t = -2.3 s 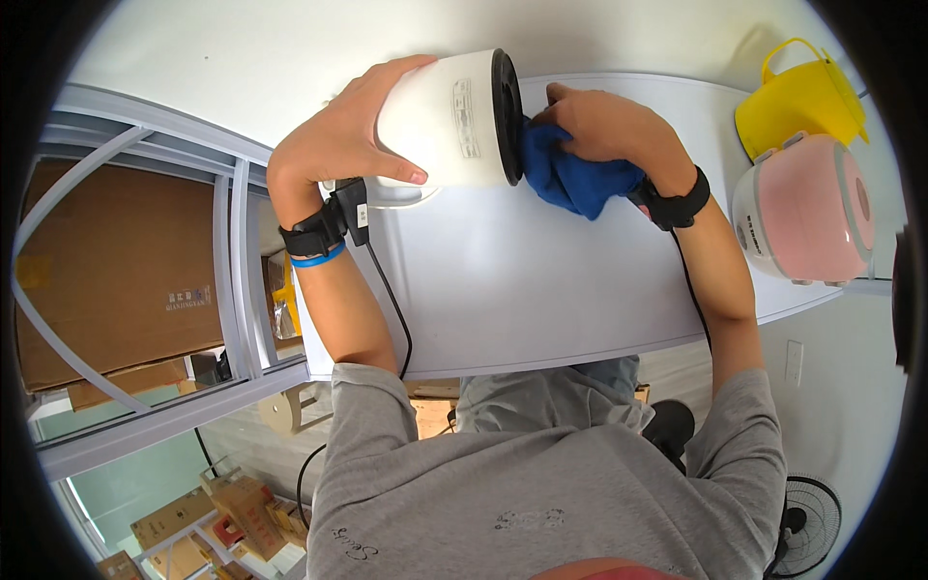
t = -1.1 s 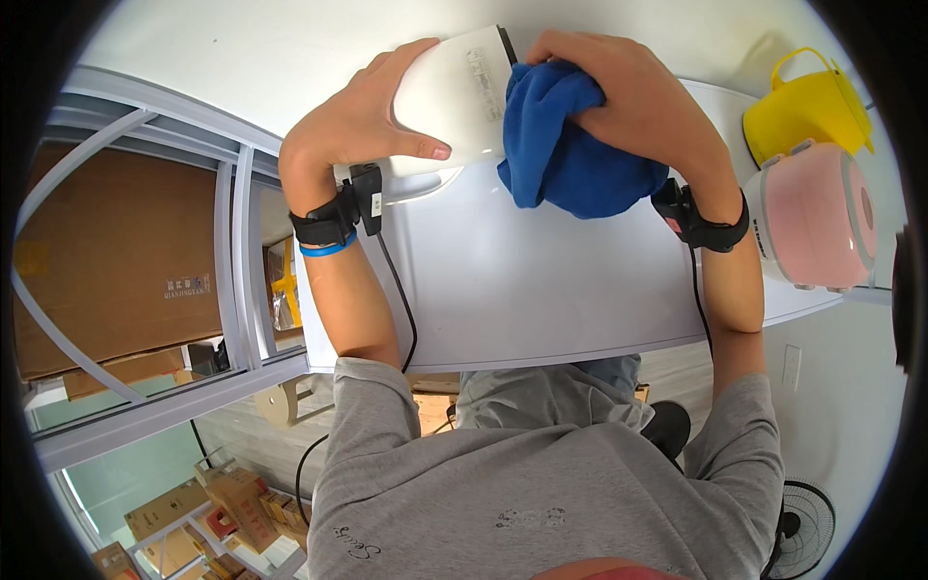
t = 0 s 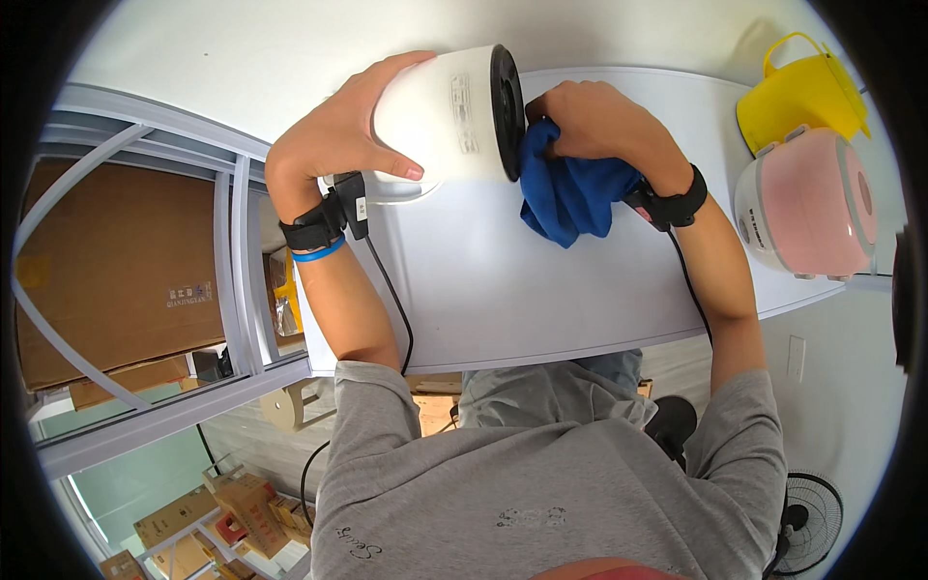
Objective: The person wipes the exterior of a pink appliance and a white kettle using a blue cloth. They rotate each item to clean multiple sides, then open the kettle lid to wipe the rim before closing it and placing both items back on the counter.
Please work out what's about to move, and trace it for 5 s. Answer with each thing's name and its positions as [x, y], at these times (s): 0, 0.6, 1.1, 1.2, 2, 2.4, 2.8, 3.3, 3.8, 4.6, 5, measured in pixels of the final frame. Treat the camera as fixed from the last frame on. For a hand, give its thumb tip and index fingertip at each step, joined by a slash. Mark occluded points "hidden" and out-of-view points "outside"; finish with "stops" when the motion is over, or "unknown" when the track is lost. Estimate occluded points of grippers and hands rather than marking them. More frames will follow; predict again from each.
blue cloth: [568, 186] [560, 126] [567, 149] [570, 162] [567, 142] [544, 157] [550, 166] [548, 135] [564, 162] [552, 168] [565, 160]
left hand: [413, 179]/[434, 57] [408, 183]/[436, 61] [411, 175]/[436, 59] [413, 176]/[435, 58] [434, 153]/[425, 45] [435, 160]/[429, 46] [428, 157]/[421, 49] [438, 160]/[431, 46] [422, 165]/[424, 51] stops
right hand: [553, 150]/[536, 124] [549, 71]/[522, 49] [557, 110]/[528, 83] [565, 136]/[537, 102] [565, 87]/[520, 53] [571, 128]/[528, 83] [565, 101]/[506, 76] [546, 94]/[499, 43] [572, 115]/[518, 89] [564, 126]/[522, 108] [593, 106]/[529, 71]

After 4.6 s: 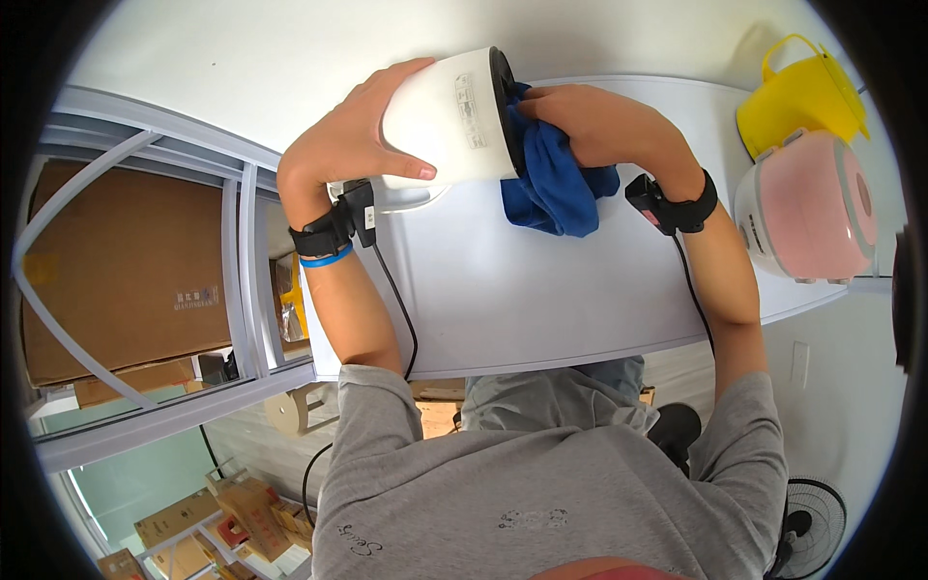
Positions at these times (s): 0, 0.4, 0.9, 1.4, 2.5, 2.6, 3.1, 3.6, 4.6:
white kettle: [431, 123] [430, 122] [433, 124] [429, 125] [431, 122] [432, 118] [438, 111] stops
blue cloth: [554, 177] [565, 170] [542, 127] [552, 143] [559, 181] [560, 190] [565, 198] [559, 197] [594, 142]
left hand: [425, 175]/[432, 63] [424, 173]/[431, 62] [429, 175]/[434, 62] [423, 181]/[433, 64] [424, 172]/[430, 62] [430, 166]/[429, 59] [442, 154]/[418, 56] [444, 154]/[416, 55] [452, 132]/[417, 54]
right hand: [565, 136]/[523, 118] [593, 115]/[530, 82] [587, 72]/[513, 63] [573, 93]/[513, 89] [586, 154]/[540, 122] [586, 159]/[539, 134] [602, 150]/[553, 139] [585, 152]/[549, 147] [601, 109]/[547, 60]

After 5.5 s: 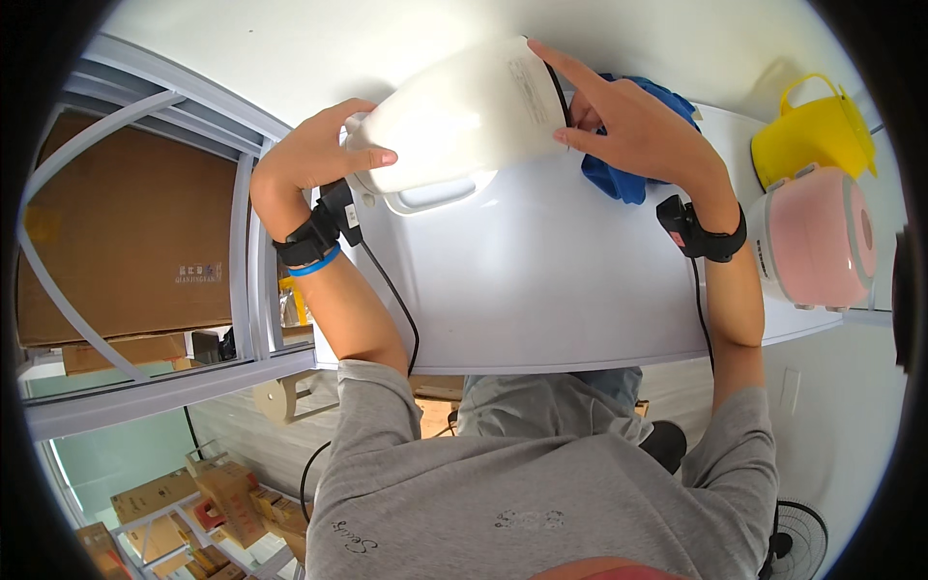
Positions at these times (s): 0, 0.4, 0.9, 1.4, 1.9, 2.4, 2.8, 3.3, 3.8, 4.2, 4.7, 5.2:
white kettle: [457, 123] [467, 121] [489, 102] [498, 90] [507, 78] [526, 56] [536, 54] [513, 61] [503, 82] [515, 88] [517, 100] [548, 95]
white kettle lid with black stopper: [352, 149] [352, 132] [361, 125] [370, 110] [388, 72] [435, 1] outside outside outside outside [592, 36] [641, 38]
left hand: [391, 163]/[374, 111] [393, 156]/[380, 92] [404, 126]/[392, 85] [411, 111]/[425, 59] [377, 78]/[413, 52] [436, 48]/outside [445, 57]/outside [417, 22]/outside [461, 62]/[436, 8] [481, 73]/[458, 10] [532, 107]/[509, 22] [529, 127]/[504, 56]
right hand: [563, 132]/[528, 49] [564, 162]/[557, 49] [580, 142]/[584, 39] [582, 131]/[592, 35] [586, 125]/[599, 47] [611, 126]/[614, 55] [612, 128]/[616, 49] [576, 140]/[581, 58] [574, 99]/[570, 24] [595, 89]/outside [585, 97]/outside [632, 85]/outside

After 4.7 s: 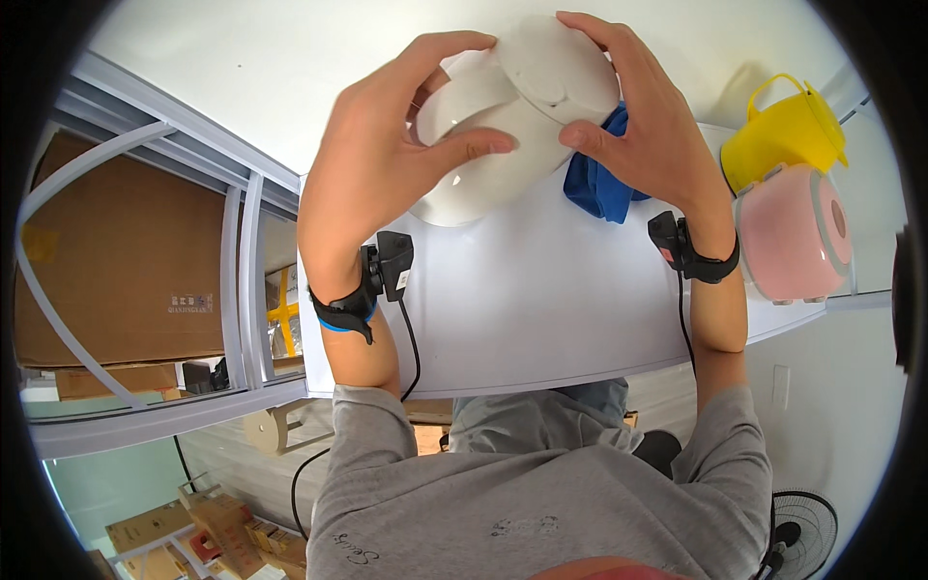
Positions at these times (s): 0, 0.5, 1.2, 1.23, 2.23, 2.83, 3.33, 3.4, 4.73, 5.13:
white kettle: [490, 133] [520, 126] [526, 135] [523, 133] [463, 136] [471, 144] [455, 140] [455, 141] [454, 137] [443, 133]
white kettle lid with black stopper: [558, 68] [606, 64] [613, 92] [613, 93] [546, 101] [559, 129] [551, 121] [551, 121] [575, 113] [597, 122]
left hand: [504, 139]/[481, 58] [503, 157]/[478, 89] [501, 173]/[456, 148] [501, 174]/[459, 147] [433, 167]/[394, 150] [438, 174]/[403, 157] [421, 169]/[400, 154] [418, 169]/[398, 154] [425, 161]/[378, 159] [411, 153]/[363, 154]
right hand: [553, 127]/[564, 20] [599, 111]/[578, 17] [593, 140]/[578, 46] [596, 144]/[577, 47] [583, 136]/[519, 81] [554, 157]/[554, 86] [566, 169]/[528, 69] [570, 171]/[532, 69] [593, 151]/[560, 68] [603, 157]/[592, 93]

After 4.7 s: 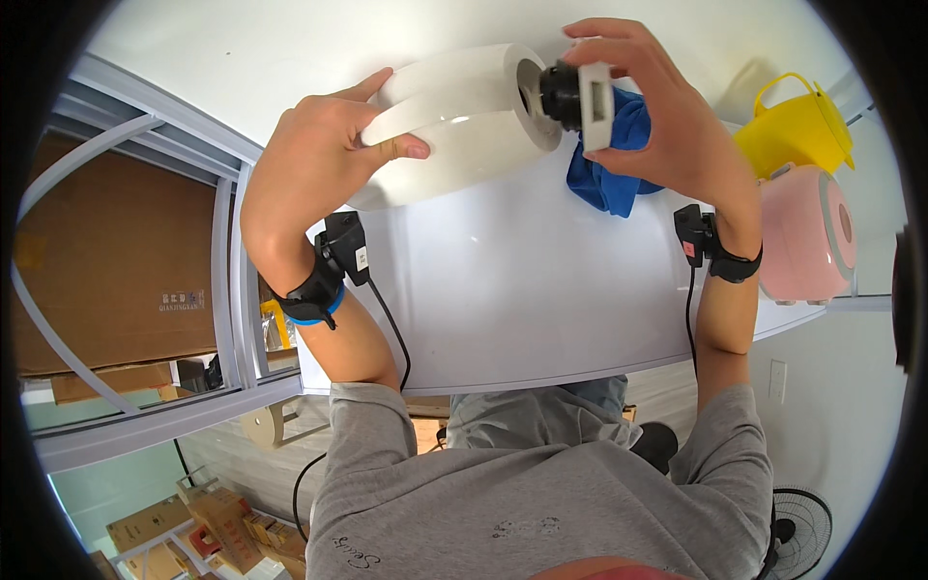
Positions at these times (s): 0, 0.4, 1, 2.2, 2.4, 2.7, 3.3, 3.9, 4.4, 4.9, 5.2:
white kettle: [452, 125] [440, 121] [452, 125] [456, 124] [469, 132] [474, 137] [474, 138] [429, 119] [436, 122] [422, 120] [420, 122]
blue cloth: [616, 159] [616, 159] [616, 159] [575, 100] [582, 112] [595, 116] [597, 123] [554, 79] [551, 100] [541, 103] [528, 107]
white kettle lid with black stopper: [581, 101] [601, 112] [546, 158] hidden hidden hidden hidden hidden hidden hidden hidden
left hand: [421, 150]/[371, 148] [406, 142]/[356, 143] [414, 150]/[360, 148] [437, 149]/[382, 149] [448, 162]/[411, 144] [448, 166]/[421, 143] [447, 165]/[418, 139] [407, 130]/[372, 125] [420, 134]/[385, 124] [402, 126]/[377, 115] [403, 134]/[381, 103]
right hand: [598, 142]/[567, 54] [607, 148]/[597, 82] [578, 184]/[570, 141] [560, 129]/[571, 35] [574, 162]/[552, 55] [574, 137]/[549, 71] [589, 120]/[557, 73] [553, 92]/[548, 5] [539, 171]/[508, 39] [535, 160]/[508, 62] [526, 163]/[498, 73]

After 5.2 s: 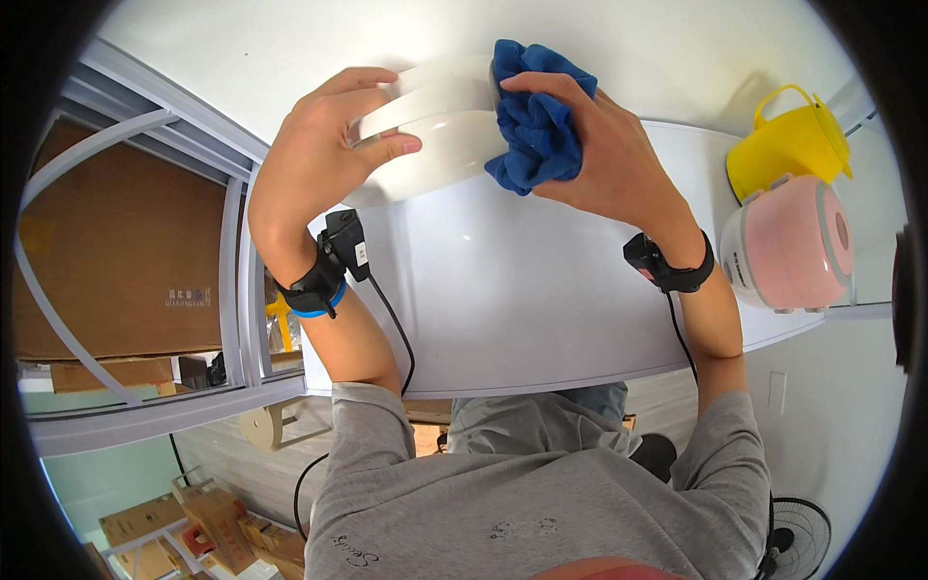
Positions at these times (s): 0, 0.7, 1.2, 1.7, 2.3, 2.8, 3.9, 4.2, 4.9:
white kettle: [432, 130] [451, 122] [464, 124] [452, 126] [449, 116] [452, 120] [448, 121] [452, 119] [454, 128]
blue cloth: [538, 119] [546, 97] [582, 69] [570, 94] [601, 54] [578, 51] [600, 46] [584, 49] [563, 75]
left hand: [416, 141]/[394, 110] [448, 126]/[406, 95] [458, 135]/[419, 101] [449, 126]/[394, 99] [436, 125]/[379, 107] [436, 134]/[387, 113] [428, 128]/[373, 113] [429, 130]/[376, 113] [445, 132]/[395, 108]
right hand: [532, 173]/[508, 85] [550, 154]/[536, 57] [572, 121]/[573, 39] [571, 159]/[544, 58] [584, 93]/[601, 11] [578, 90]/[562, 24] [602, 89]/[587, 28] [591, 91]/[559, 56] [579, 120]/[540, 64]

